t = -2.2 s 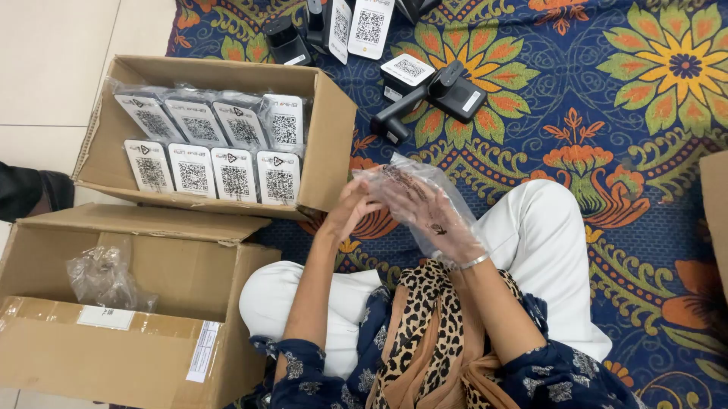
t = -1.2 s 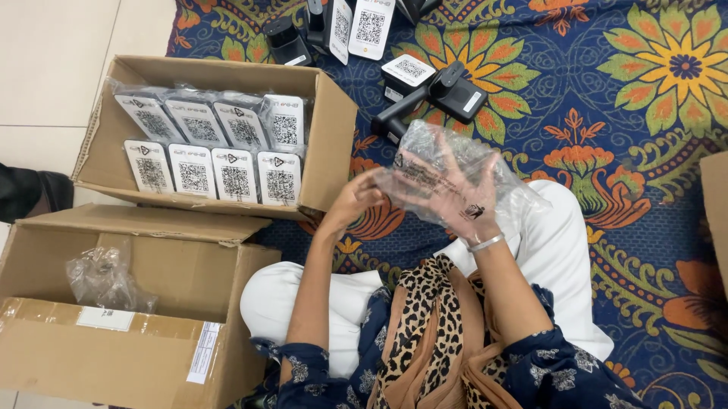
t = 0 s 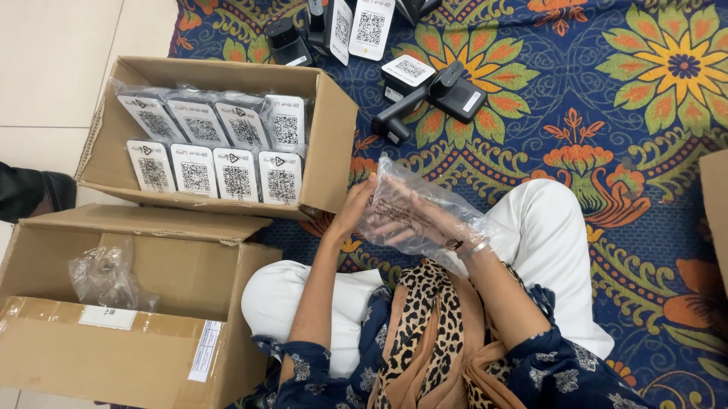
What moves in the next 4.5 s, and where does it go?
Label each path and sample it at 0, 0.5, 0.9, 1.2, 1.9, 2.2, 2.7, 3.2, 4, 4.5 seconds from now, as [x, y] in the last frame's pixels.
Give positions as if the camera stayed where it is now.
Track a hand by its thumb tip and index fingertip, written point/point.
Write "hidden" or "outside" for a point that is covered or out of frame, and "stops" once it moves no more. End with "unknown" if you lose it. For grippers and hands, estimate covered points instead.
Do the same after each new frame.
clear plastic bag: [421, 216] [421, 216] [403, 189] [392, 186] [389, 198] [387, 193] [383, 181] [368, 179] [396, 167] [454, 169]
black stand with white QR code panel: [398, 115] [398, 115] [398, 115] [398, 115] [398, 115] [398, 115] [391, 117] [422, 155] [450, 184] [509, 154]
left hand: [370, 179]/[378, 180] [387, 193]/[389, 184] [337, 167]/[346, 167] [330, 165]/[325, 164] [426, 210]/[394, 167] [399, 200]/[390, 167] [369, 189]/[379, 178] [355, 181]/[354, 159] [371, 169]/[376, 149] [432, 160]/[452, 133]
right hand: [417, 192]/[384, 177] [421, 191]/[392, 173] [450, 170]/[409, 162] [489, 161]/[444, 150] [440, 182]/[415, 162] [435, 174]/[406, 158] [406, 105]/[406, 88] [431, 154]/[444, 158] [476, 178]/[467, 183] [550, 163]/[519, 158]

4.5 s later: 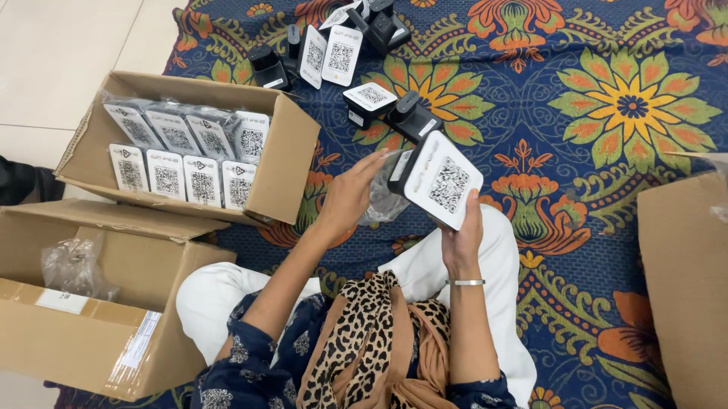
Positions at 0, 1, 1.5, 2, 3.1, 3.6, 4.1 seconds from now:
clear plastic bag: [387, 191] [376, 200] [356, 207] [364, 209] [368, 192] [369, 204] [374, 216]
black stand with white QR code panel: [439, 181] [375, 200] [352, 210] [365, 221] [364, 215] [365, 222] [368, 225]
left hand: [367, 182]/[385, 158] [410, 235]/[437, 207] [385, 209]/[384, 167] [331, 208]/[351, 173] [313, 126]/[311, 119] [350, 172]/[360, 179] [379, 199]/[381, 202]
right hand: [477, 192]/[452, 185] [404, 225]/[402, 216] [380, 202]/[381, 195] [402, 187]/[373, 185] [406, 176]/[420, 150] [391, 198]/[380, 194] [387, 199]/[385, 178]

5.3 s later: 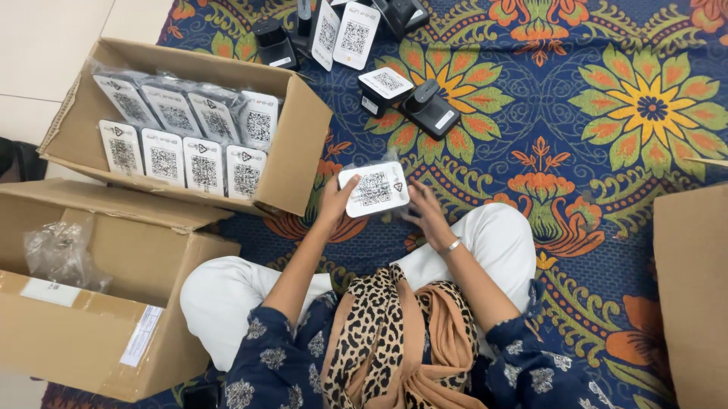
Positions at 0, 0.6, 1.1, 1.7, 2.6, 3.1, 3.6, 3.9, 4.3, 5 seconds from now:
clear plastic bag: [375, 187] [311, 124] [268, 102] [261, 116] [273, 110] stops
black stand with white QR code panel: [374, 189] [306, 129] [265, 105] [259, 118] [272, 114] stops
clear plastic bag: [64, 256] [64, 256] [64, 256] [64, 256] [64, 256] [64, 228] [56, 193] outside [332, 105] [407, 171]
left hand: [360, 179]/[354, 179] [283, 151]/[271, 141] [258, 147]/[243, 138] [265, 151]/[252, 140] [142, 177]/[126, 163] [117, 228]/[104, 223] [104, 217]/[91, 205] [83, 149]/[59, 119] [339, 161]/[343, 138] [371, 198]/[380, 181]
right hand: [412, 189]/[411, 180] [315, 140]/[326, 102] [280, 101]/[277, 74] [270, 104]/[265, 92] [185, 199]/[174, 167] [195, 233]/[191, 233] [197, 236]/[192, 235] [158, 233]/[139, 212] [360, 201]/[356, 192] [439, 172]/[432, 182]

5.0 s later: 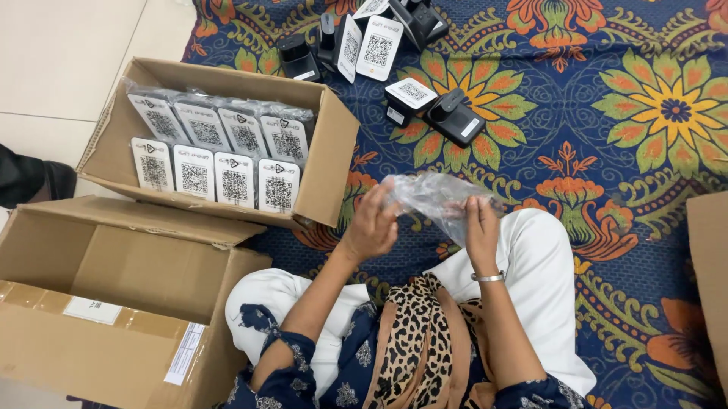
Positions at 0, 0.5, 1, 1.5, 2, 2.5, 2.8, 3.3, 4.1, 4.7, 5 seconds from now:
clear plastic bag: [438, 201] [429, 210] [434, 230] [446, 250] [437, 246] [445, 250] [455, 230] [459, 233] [449, 195] [440, 198] [445, 166]
black stand with white QR code panel: [456, 118] [456, 118] [456, 118] [456, 118] [456, 118] [456, 118] [456, 118] [456, 118] [456, 118] [456, 118] [441, 130]
left hand: [399, 227]/[409, 210] [378, 189]/[379, 187] [376, 183]/[384, 188] [411, 219]/[408, 197] [407, 233]/[408, 208] [404, 233]/[402, 216] [403, 223]/[404, 209] [390, 169]/[380, 178] [395, 169]/[358, 142] [397, 189]/[399, 176] [393, 174]/[398, 175]
right hand: [468, 198]/[459, 207] [481, 199]/[470, 210] [442, 226]/[424, 207] [438, 220]/[411, 215] [427, 223]/[420, 203] [420, 238]/[411, 191] [431, 216]/[418, 180] [405, 246]/[388, 193] [451, 195]/[444, 159] [440, 208]/[422, 186] [445, 153]/[452, 132]

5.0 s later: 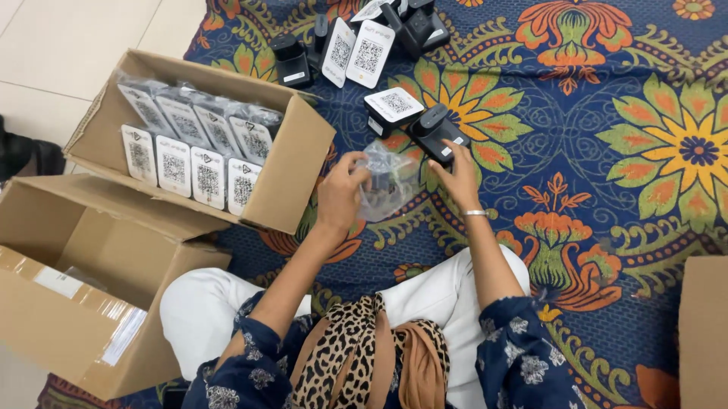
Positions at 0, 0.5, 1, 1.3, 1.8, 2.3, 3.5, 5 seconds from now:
clear plastic bag: [386, 182] [390, 176] [363, 181] [343, 193] [334, 181] [354, 205] [389, 207] [380, 203]
black stand with white QR code panel: [439, 135] [437, 137] [413, 192] [410, 203] [452, 185] [417, 189] [375, 211] [379, 224]
left hand: [357, 181]/[362, 182] [368, 180]/[363, 157] [343, 188]/[338, 158] [330, 194]/[323, 161] [310, 175]/[314, 139] [341, 175]/[367, 142] [390, 218]/[392, 182] [359, 188]/[341, 160]
right hand: [430, 162]/[443, 140] [425, 163]/[452, 132] [400, 219]/[427, 191] [413, 233]/[430, 203] [477, 196]/[471, 193] [459, 177]/[443, 173] [400, 198]/[400, 192] [421, 200]/[441, 167]

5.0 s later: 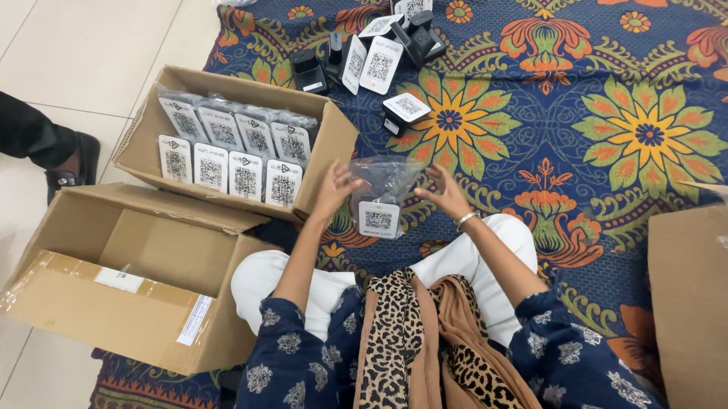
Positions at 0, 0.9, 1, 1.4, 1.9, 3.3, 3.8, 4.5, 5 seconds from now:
clear plastic bag: [382, 195] [378, 210] [382, 214] [389, 204] [302, 137] [177, 149] [171, 146] stops
black stand with white QR code panel: [379, 216] [379, 220] [382, 219] [390, 205] [303, 140] [182, 152] [173, 149] stops
clear plastic bag: hidden hidden hidden hidden hidden hidden hidden [145, 277] [170, 286]
left hand: [360, 183]/[341, 159] [367, 182]/[364, 170] [389, 203]/[384, 187] [389, 194]/[380, 190] [280, 158]/[287, 154] [207, 172]/[172, 156] [175, 204]/[156, 197] [110, 282]/[106, 277] [182, 281]/[158, 274]
right hand: [416, 192]/[432, 163] [385, 193]/[388, 186] [389, 194]/[390, 192] [418, 194]/[419, 197] [317, 161]/[327, 135] [221, 175]/[207, 144] [217, 233]/[198, 221] [177, 351]/[135, 353] [197, 357]/[180, 362]

